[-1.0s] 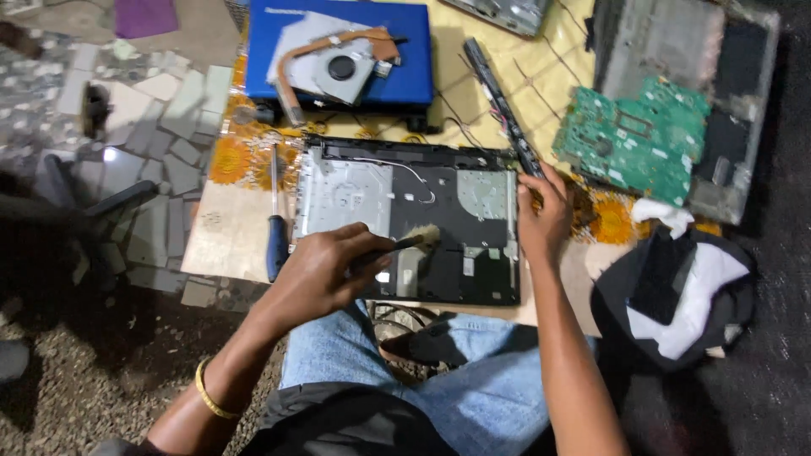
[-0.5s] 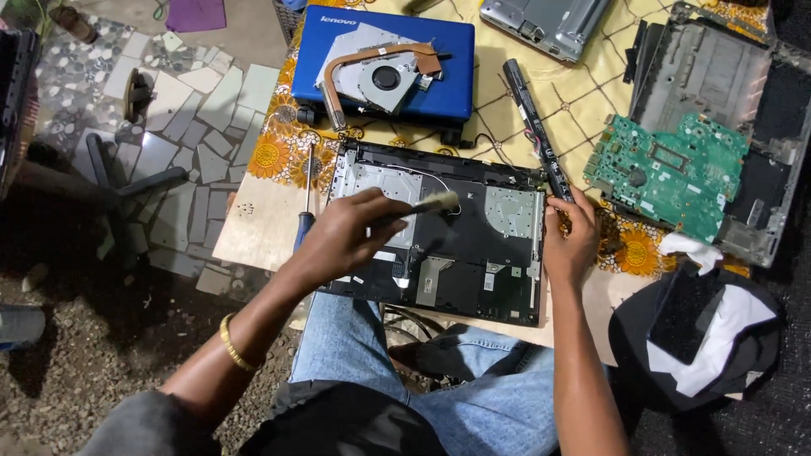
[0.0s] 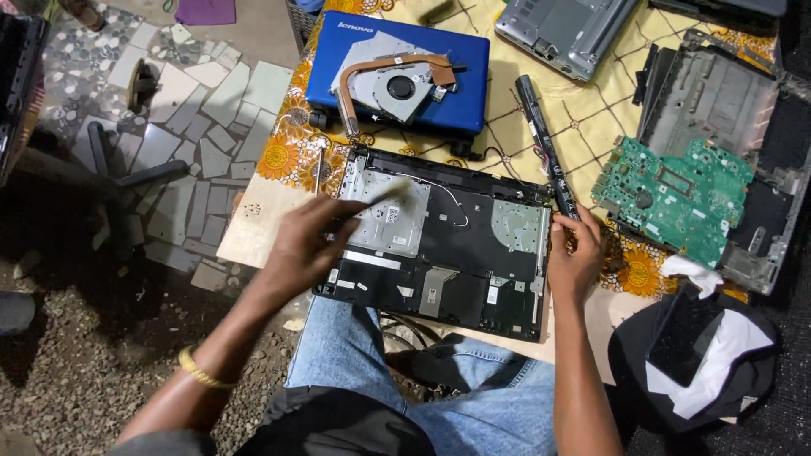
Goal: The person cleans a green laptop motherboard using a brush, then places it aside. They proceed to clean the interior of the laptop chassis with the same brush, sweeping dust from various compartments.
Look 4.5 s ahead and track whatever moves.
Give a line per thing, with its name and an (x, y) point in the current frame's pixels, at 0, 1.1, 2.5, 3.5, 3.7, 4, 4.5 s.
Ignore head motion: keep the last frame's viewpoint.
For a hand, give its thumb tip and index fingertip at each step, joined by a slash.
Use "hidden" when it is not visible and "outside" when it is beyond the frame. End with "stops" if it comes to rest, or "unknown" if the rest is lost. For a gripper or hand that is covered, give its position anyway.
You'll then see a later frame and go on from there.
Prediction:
small brush with dark handle and pale bristles: (369, 203) (344, 187) (416, 168) (468, 184) (454, 165) (507, 193) (558, 185)
left hand: (355, 226)/(363, 212) (334, 210)/(339, 199) (428, 204)/(439, 200) (465, 192)/(469, 189) (456, 178)/(461, 173) (503, 197)/(512, 195) (552, 187)/(561, 179)

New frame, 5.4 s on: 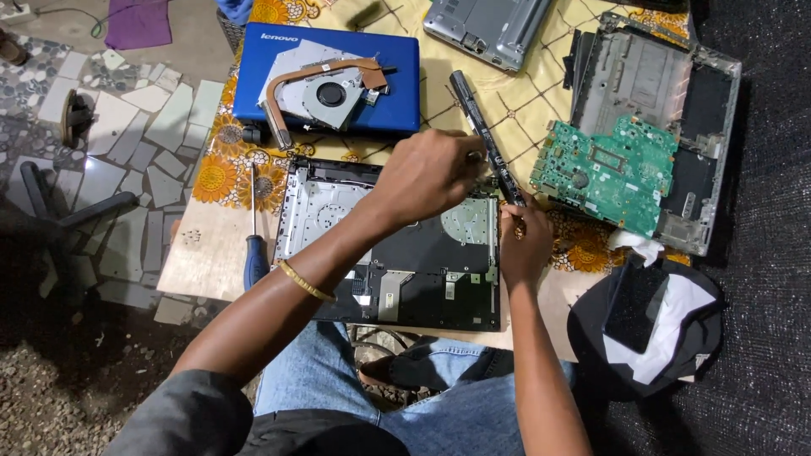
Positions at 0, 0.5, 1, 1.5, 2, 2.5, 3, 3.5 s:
small brush with dark handle and pale bristles: (474, 157) hidden hidden hidden hidden (258, 214) (244, 267) (281, 331)
left hand: (471, 173)/(470, 176) (434, 147)/(426, 156) (408, 178)/(397, 177) (355, 162)/(351, 158) (294, 177)/(291, 176) (255, 210)/(250, 226) (256, 263)/(241, 288) (268, 336)/(268, 349)

